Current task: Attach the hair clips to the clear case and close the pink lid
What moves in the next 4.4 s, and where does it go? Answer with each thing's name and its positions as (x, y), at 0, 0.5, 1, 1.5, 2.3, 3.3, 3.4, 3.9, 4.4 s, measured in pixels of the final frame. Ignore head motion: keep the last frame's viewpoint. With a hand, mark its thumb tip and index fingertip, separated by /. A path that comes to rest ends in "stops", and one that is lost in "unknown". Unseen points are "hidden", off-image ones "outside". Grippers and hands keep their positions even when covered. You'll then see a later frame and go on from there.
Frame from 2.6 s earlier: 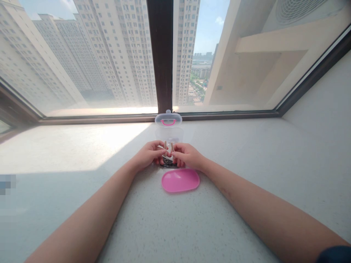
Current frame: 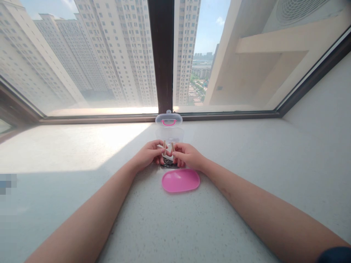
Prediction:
thin gold hair clip: (166, 147) (165, 147) (166, 147) (167, 146) (167, 148) (167, 151) (167, 150) (169, 146) (182, 130)
thin gold hair clip: (173, 148) (173, 148) (172, 149) (171, 150) (171, 149) (171, 152) (171, 152) (171, 146) (184, 131)
left hand: (168, 150)/(167, 150) (169, 151)/(166, 150) (169, 150)/(167, 150) (169, 150)/(168, 150) (170, 153)/(169, 153) (172, 153)/(169, 153) (171, 151)/(167, 152) (167, 147)/(166, 147) (160, 141)/(159, 135)
right hand: (172, 154)/(171, 155) (172, 154)/(171, 153) (170, 154)/(172, 153) (169, 155)/(173, 154) (171, 152)/(172, 153) (171, 155)/(168, 155) (170, 158)/(166, 152) (174, 151)/(168, 144) (189, 135)/(186, 131)

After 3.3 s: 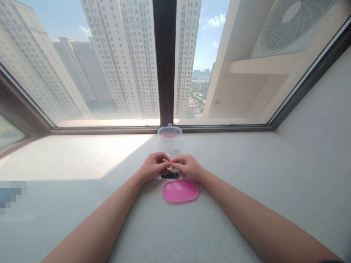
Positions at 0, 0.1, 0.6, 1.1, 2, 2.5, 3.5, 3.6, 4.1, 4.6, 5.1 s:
thin gold hair clip: (169, 161) (169, 161) (171, 157) (183, 142) (176, 148) (175, 152) stops
thin gold hair clip: (172, 162) (172, 162) (173, 157) (184, 143) (178, 149) (176, 153) stops
black snap hair clip: (169, 172) (169, 172) (169, 172) (169, 172) (169, 172) (169, 172) (167, 170) (168, 170) (169, 170) (170, 161) (167, 160)
left hand: (173, 163)/(170, 163) (172, 162)/(169, 162) (169, 157)/(168, 157) (162, 151)/(161, 146) (166, 157)/(167, 151) (165, 156)/(167, 150) (165, 154)/(163, 146) (164, 153)/(162, 146) (167, 157)/(165, 160) (169, 162)/(169, 162) (167, 160)/(166, 161)
right hand: (172, 165)/(169, 166) (171, 168)/(167, 162) (175, 162)/(170, 155) (189, 147)/(186, 143) (184, 151)/(179, 148) (181, 152)/(178, 152) (172, 179)/(168, 171) (172, 177)/(168, 172) (174, 169)/(172, 170) (176, 162)/(174, 164) (173, 171)/(173, 167)

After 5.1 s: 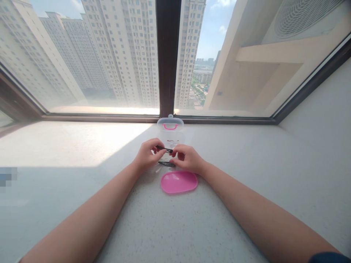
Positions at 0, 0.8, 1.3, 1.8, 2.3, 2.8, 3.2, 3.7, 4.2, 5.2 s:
black snap hair clip: (165, 150) (157, 154) (158, 149) (163, 147) (166, 148) (167, 149) (167, 149) (167, 150) stops
black snap hair clip: (167, 164) (168, 162) (170, 160) (176, 153) (174, 155) (182, 149) (183, 148) (180, 150) (178, 149) (177, 151)
left hand: (165, 150)/(165, 151) (159, 156)/(157, 158) (162, 154)/(164, 156) (168, 150)/(166, 152) (171, 153)/(169, 153) (172, 155)/(170, 153) (171, 156)/(170, 154) stops
right hand: (171, 162)/(172, 158) (172, 165)/(167, 161) (173, 160)/(171, 160) (175, 154)/(174, 152) (176, 155)/(171, 156) (177, 155)/(178, 157) (177, 148)/(170, 160) (174, 159)/(174, 156) (175, 150)/(176, 156) (177, 154)/(172, 154)

